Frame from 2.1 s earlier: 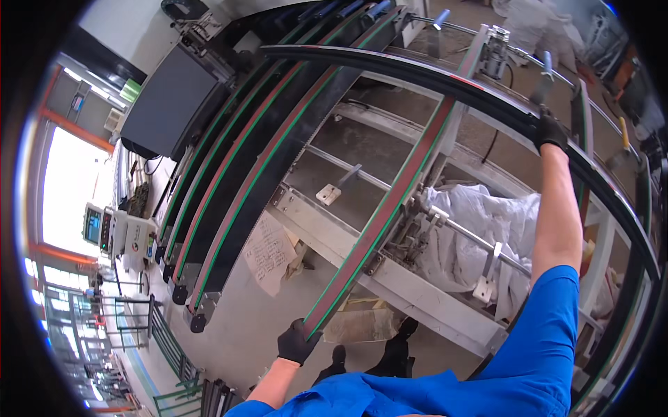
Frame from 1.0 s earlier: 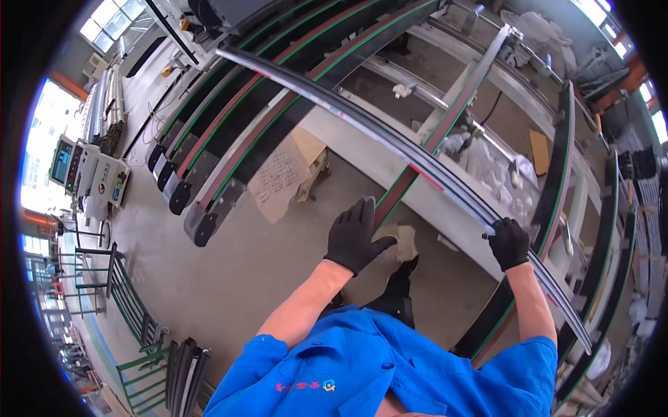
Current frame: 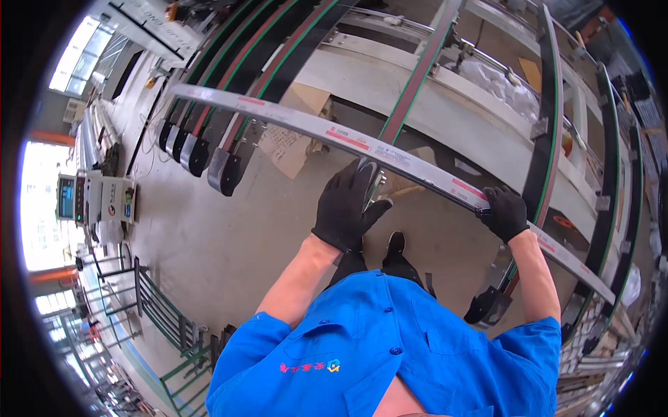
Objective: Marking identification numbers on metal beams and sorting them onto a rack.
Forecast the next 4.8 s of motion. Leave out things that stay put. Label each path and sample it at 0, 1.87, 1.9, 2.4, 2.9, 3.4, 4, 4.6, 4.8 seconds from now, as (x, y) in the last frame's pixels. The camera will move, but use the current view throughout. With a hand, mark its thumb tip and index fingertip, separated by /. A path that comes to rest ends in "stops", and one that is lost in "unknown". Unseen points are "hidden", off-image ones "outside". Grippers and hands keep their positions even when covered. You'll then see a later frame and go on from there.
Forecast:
long dark metal beam with white label film: (397, 160) (398, 169) (399, 169) (399, 170) (401, 170) (400, 172) (400, 172) (386, 153) (388, 147)
black marker pen: (483, 212) (442, 200) (443, 199) (449, 202) (450, 204) (449, 213) (412, 251) (401, 221) (387, 241)
left hand: (388, 203)/(371, 165) (368, 170)/(363, 145) (368, 170)/(363, 146) (367, 172)/(363, 149) (367, 171)/(363, 152) (375, 192)/(370, 173) (380, 256)/(377, 237) (389, 244)/(394, 233) (387, 260)/(387, 254)
right hand: (481, 211)/(486, 192) (431, 193)/(436, 189) (432, 193)/(437, 189) (439, 193)/(443, 190) (441, 195)/(445, 193) (438, 207)/(440, 202) (401, 247)/(399, 241) (499, 240)/(514, 205) (503, 232)/(513, 211)

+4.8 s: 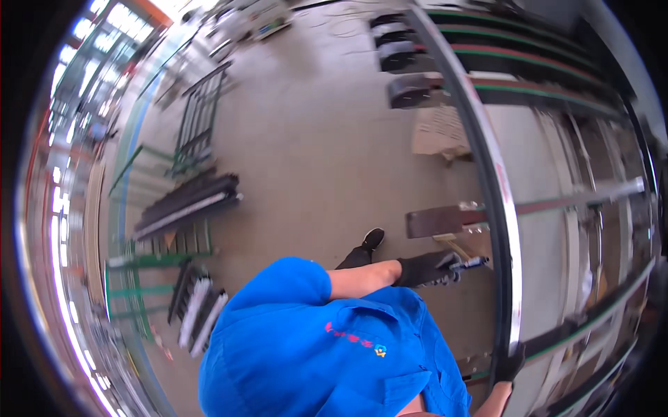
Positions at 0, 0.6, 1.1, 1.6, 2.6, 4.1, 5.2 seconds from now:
long dark metal beam with white label film: (503, 214) (416, 99) (228, 134) (178, 161) (166, 221) (172, 228) (193, 222)
black marker pen: (468, 264) (334, 224) (214, 192) (164, 185) (159, 232) (167, 232) (186, 233)
left hand: (453, 275)/(456, 271) (336, 241)/(346, 248) (210, 197)/(225, 199) (161, 184)/(171, 178) (159, 228)/(162, 224) (167, 229)/(170, 227) (187, 230)/(190, 232)
right hand: (500, 346)/(518, 341) (445, 305)/(465, 311) (236, 223)/(248, 213) (174, 192)/(179, 184) (176, 206)/(180, 198) (172, 217)/(178, 213) (198, 217)/(201, 211)

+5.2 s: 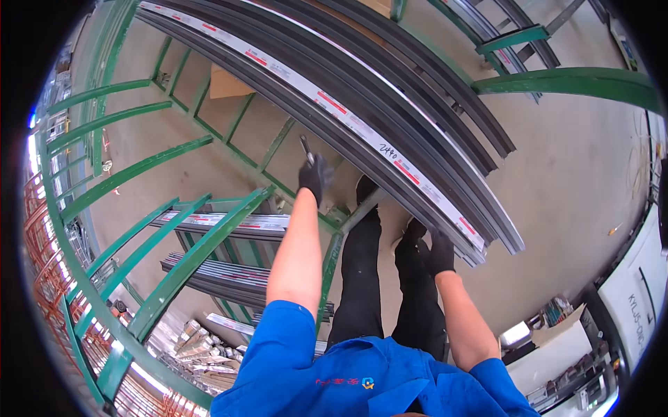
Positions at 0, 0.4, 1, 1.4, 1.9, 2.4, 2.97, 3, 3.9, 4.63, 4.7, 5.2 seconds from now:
long dark metal beam with white label film: (339, 130) (339, 146) (355, 69) (355, 69) (355, 69) hidden hidden hidden hidden hidden hidden hidden
black marker pen: (308, 151) (421, 236) (487, 379) outside outside outside outside outside outside (490, 416) (491, 415) (497, 413)
left hand: (319, 155)/(323, 158) (427, 251)/(425, 241) (466, 385)/(471, 373) outside outside outside outside/(521, 413) (523, 416)/(523, 412) (545, 395)/(555, 386) (547, 390)/(556, 382) (549, 387)/(557, 380) (545, 401)/(551, 399)
right hand: (420, 242)/(429, 225) (457, 282)/(458, 272) (478, 398)/(476, 385) outside outside outside outside outside (521, 416)/(521, 416) (492, 415)/(489, 415) (493, 415)/(490, 414) (499, 414)/(497, 411)

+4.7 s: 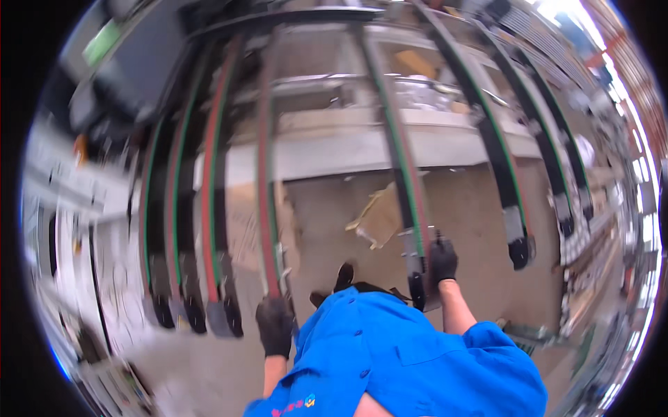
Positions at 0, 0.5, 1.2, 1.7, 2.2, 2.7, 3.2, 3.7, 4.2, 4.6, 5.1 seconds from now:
black marker pen: (438, 238) (425, 238) (438, 257) (444, 252) (443, 233) (451, 232) (462, 261) (374, 341) (342, 342) (338, 360) (342, 372)
left hand: (288, 315)/(264, 303) (287, 227)/(262, 203) (317, 130)/(304, 109) (298, 177)/(282, 158) (246, 276)/(224, 267) (197, 314)/(178, 306) (107, 218)/(94, 211) (94, 165)/(83, 156) (91, 164)/(85, 152) stops
right hand: (435, 242)/(437, 243) (424, 244)/(423, 242) (433, 256)/(434, 262) (437, 253)/(441, 249) (436, 236)/(435, 240) (444, 239)/(445, 241) (449, 262)/(459, 255) (365, 341)/(382, 330) (332, 342)/(342, 331) (332, 356)/(331, 359) (337, 370)/(335, 372)

